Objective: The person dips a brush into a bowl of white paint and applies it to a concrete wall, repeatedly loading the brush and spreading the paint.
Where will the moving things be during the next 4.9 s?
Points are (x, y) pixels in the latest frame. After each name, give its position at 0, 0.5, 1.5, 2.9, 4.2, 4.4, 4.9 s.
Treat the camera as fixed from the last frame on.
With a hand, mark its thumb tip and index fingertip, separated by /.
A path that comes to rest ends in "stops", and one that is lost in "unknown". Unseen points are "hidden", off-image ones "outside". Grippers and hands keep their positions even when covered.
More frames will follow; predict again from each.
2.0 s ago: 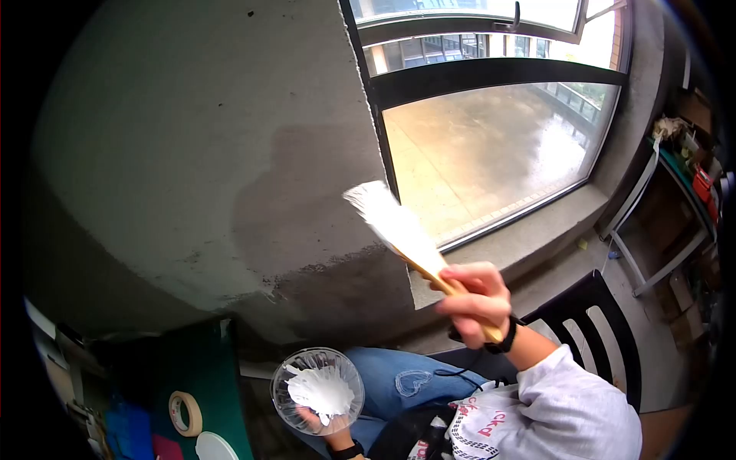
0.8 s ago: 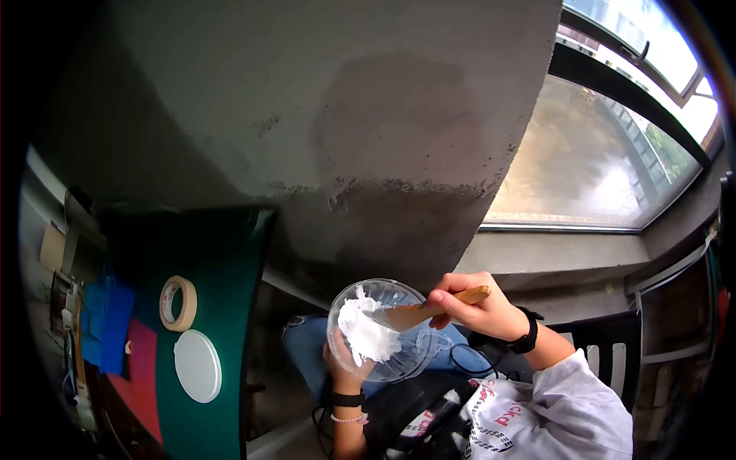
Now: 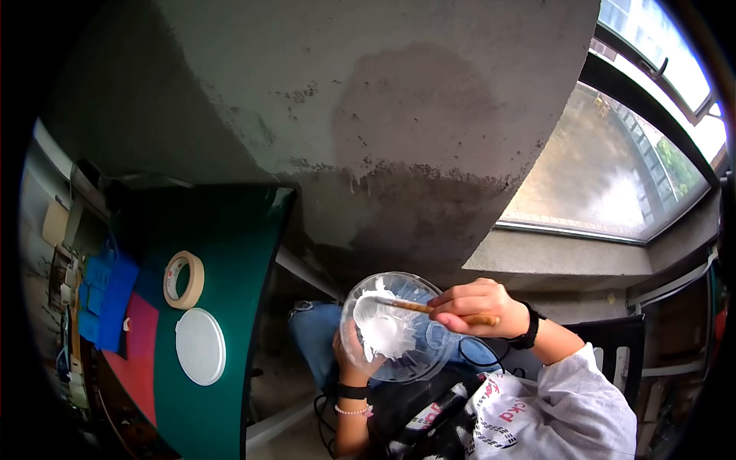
wide wooden paintbrush: (417, 307) (414, 325) (429, 309) (297, 152) (293, 174) (286, 172) (292, 185)
clear plastic bowl of white paint: (396, 327) (400, 327) (393, 322) (366, 247) (379, 249) stops
left hand: (390, 339)/(359, 312) (390, 337)/(359, 310) (380, 334)/(345, 308) (378, 269)/(338, 244) (381, 270)/(350, 244) stops
right hand: (435, 322)/(438, 316) (436, 324)/(448, 323) (443, 273)/(442, 290) (318, 150)/(309, 156) (317, 215)/(308, 210) (310, 211)/(297, 208) (318, 219)/(298, 214)

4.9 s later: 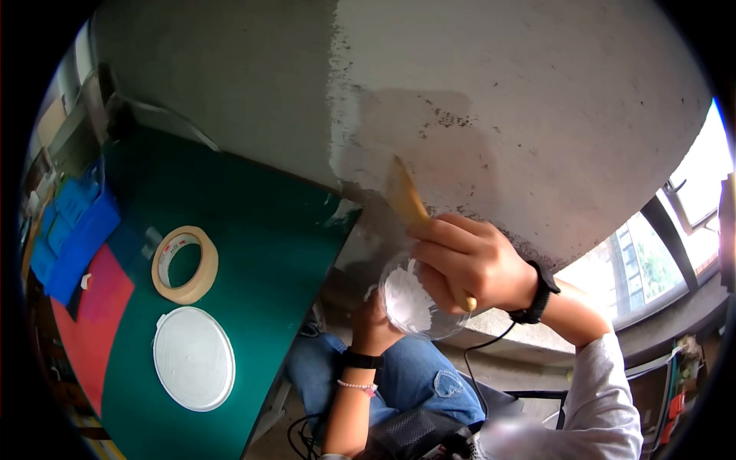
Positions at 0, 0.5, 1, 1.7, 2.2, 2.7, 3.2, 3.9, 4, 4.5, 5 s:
wide wooden paintbrush: (417, 213) (383, 191) (402, 207) (403, 191) (429, 184) (506, 196) (535, 217) (459, 190) (442, 231) (466, 206) (492, 220)
right hand: (433, 260)/(421, 250) (396, 244)/(387, 228) (402, 260)/(397, 244) (412, 245)/(412, 233) (435, 246)/(441, 231) (497, 261)/(501, 245) (522, 282)/(526, 264) (462, 250)/(462, 237) (450, 290)/(450, 279) (473, 286)/(469, 267) (485, 282)/(488, 268)

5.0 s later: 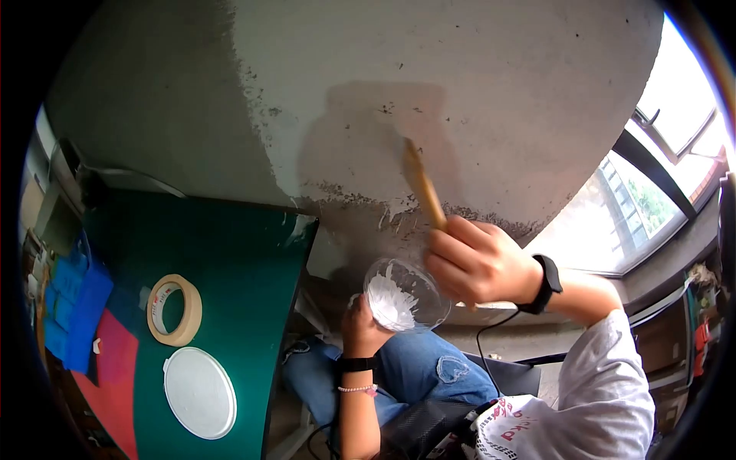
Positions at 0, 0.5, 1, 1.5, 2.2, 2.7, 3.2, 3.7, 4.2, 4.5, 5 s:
wide wooden paintbrush: (432, 205) (413, 243) (412, 259) (465, 292) (521, 295) (557, 282) (423, 261) (508, 293) (506, 275) (436, 266) (561, 279)
clear plastic bowl of white paint: (407, 294) (402, 297) (402, 299) (401, 302) (397, 300) (371, 303) (333, 339) (368, 328) (367, 331) (368, 332) (384, 325)
left hand: (403, 315)/(377, 288) (405, 317)/(381, 286) (408, 315)/(390, 293) (408, 323)/(386, 297) (404, 320)/(377, 291) (387, 323)/(344, 300) (358, 352)/(324, 333) (386, 343)/(358, 324) (389, 349)/(348, 331) (389, 349)/(350, 331) (399, 341)/(365, 323)
right hand: (441, 269)/(437, 255) (427, 297)/(425, 286) (421, 305)/(417, 295) (475, 339)/(477, 332) (519, 347)/(523, 339) (552, 322)/(556, 316) (432, 307)/(431, 294) (508, 346)/(512, 335) (499, 316)/(502, 306) (444, 327)/(443, 313) (567, 308)/(563, 312)

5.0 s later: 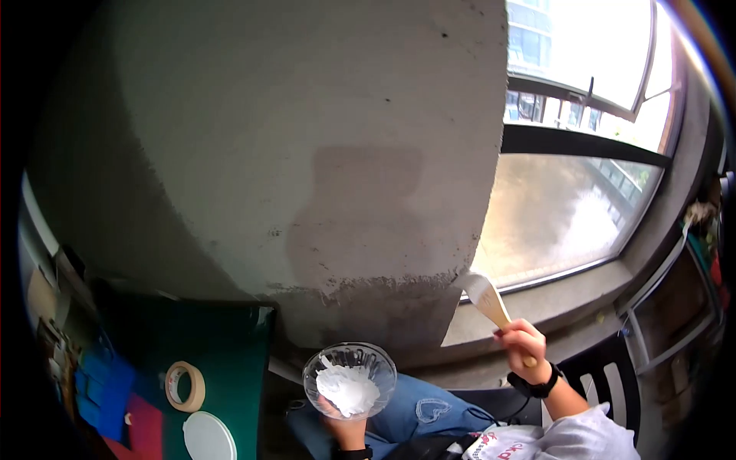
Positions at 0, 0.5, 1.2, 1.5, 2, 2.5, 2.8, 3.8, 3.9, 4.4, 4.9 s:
wide wooden paintbrush: (496, 312) (275, 267) (283, 295) (459, 295) (348, 283) (299, 296) (450, 253) (339, 249) (321, 188) (314, 276) (338, 309)
clear plastic bowl of white paint: (350, 381) (345, 382) (353, 386) (358, 384) (353, 387) (360, 384) stops
left hand: (367, 393)/(331, 381) (360, 397)/(340, 390) (368, 396)/(339, 389) (371, 394)/(339, 388) (368, 396)/(337, 388) (376, 395)/(344, 384) (376, 394)/(345, 384) (380, 391)/(354, 381) (379, 391)/(353, 382) (375, 395)/(347, 385) (372, 399)/(339, 389)
right hand: (511, 336)/(503, 342) (289, 326)/(291, 311) (297, 347)/(305, 336) (461, 332)/(466, 334) (352, 325)/(362, 321) (311, 350)/(317, 337) (455, 300)/(451, 299) (377, 319)/(350, 294) (326, 259)/(305, 205) (334, 330)/(313, 306) (356, 336)/(340, 323)

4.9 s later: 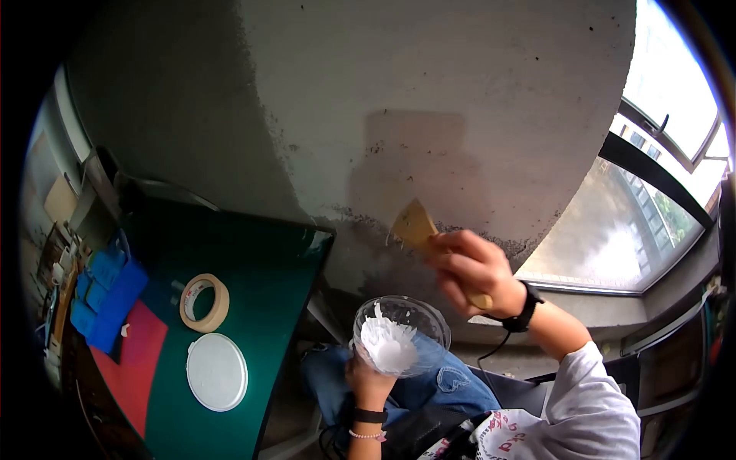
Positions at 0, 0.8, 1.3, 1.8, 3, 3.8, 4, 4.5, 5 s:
wide wooden paintbrush: (430, 244) (434, 336) (437, 328) (427, 351) (481, 197) (440, 196) (446, 202) (426, 207) (458, 209)
clear plastic bowl of white paint: (401, 337) (404, 341) (413, 338) (409, 340) (412, 269) (403, 316) stops
left hand: (403, 355)/(374, 337) (408, 354)/(367, 336) (400, 355)/(366, 337) (399, 355)/(361, 338) (423, 306)/(376, 272) (408, 333)/(373, 315) (408, 333)/(375, 316) (413, 338)/(381, 317) (414, 338)/(382, 318)
right hand: (439, 278)/(431, 259) (473, 347)/(460, 343) (472, 341)/(458, 335) (458, 363)/(445, 357) (533, 190)/(519, 181) (466, 233)/(453, 223) (471, 241)/(458, 228) (464, 258)/(443, 243) (487, 258)/(476, 244)

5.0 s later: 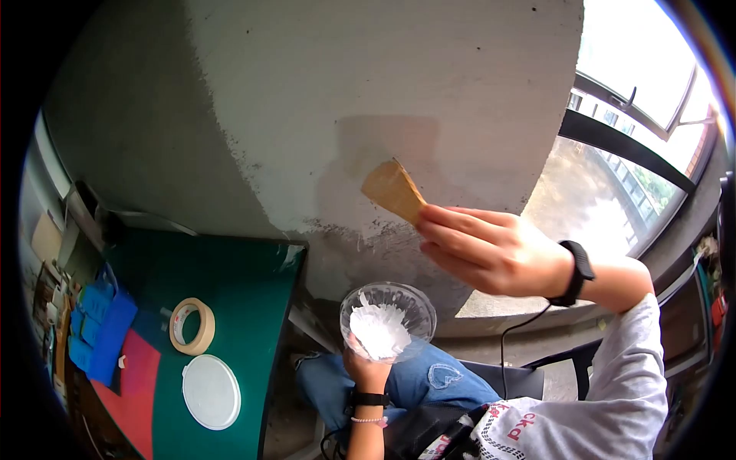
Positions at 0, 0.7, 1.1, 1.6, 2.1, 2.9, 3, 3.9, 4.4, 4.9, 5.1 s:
wide wooden paintbrush: (412, 207) (395, 220) (374, 225) (380, 211) (420, 258) (437, 322) (437, 321) (447, 254) (431, 247) (433, 245) (433, 260)
clear plastic bowl of white paint: (389, 322) (391, 323) (391, 323) (393, 323) (394, 326) (417, 339) (417, 339) (391, 287) (389, 318) stops
left hand: (399, 339)/(364, 323) (399, 341)/(368, 326) (398, 341)/(369, 327) (400, 343)/(368, 327) (401, 342)/(369, 323) (395, 350)/(371, 328) (396, 349)/(372, 328) (409, 318)/(373, 291) (401, 338)/(369, 319) stops
right hand: (448, 252)/(433, 239) (435, 266)/(412, 248) (410, 272)/(390, 257) (412, 258)/(390, 241) (445, 290)/(434, 273) (450, 298)/(460, 285) (450, 297)/(462, 284) (471, 270)/(472, 264) (435, 271)/(441, 255) (436, 266)/(445, 253) (433, 274)/(440, 262)

